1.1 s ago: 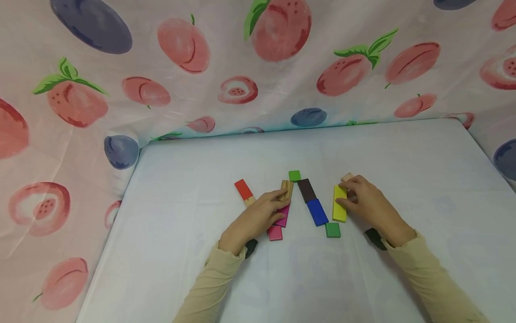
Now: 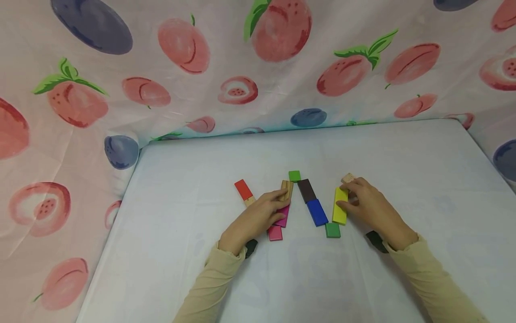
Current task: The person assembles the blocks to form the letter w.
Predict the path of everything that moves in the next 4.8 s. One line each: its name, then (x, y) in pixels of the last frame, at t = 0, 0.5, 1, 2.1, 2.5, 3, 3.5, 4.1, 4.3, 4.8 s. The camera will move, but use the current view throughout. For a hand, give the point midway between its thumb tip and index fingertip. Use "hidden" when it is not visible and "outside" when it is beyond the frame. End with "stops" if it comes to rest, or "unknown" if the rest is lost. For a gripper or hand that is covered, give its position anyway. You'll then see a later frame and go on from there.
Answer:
right hand: (340, 197) (341, 198) (343, 190) (347, 180) (348, 180) (349, 179) (348, 177) (346, 176) (346, 174) (344, 170)

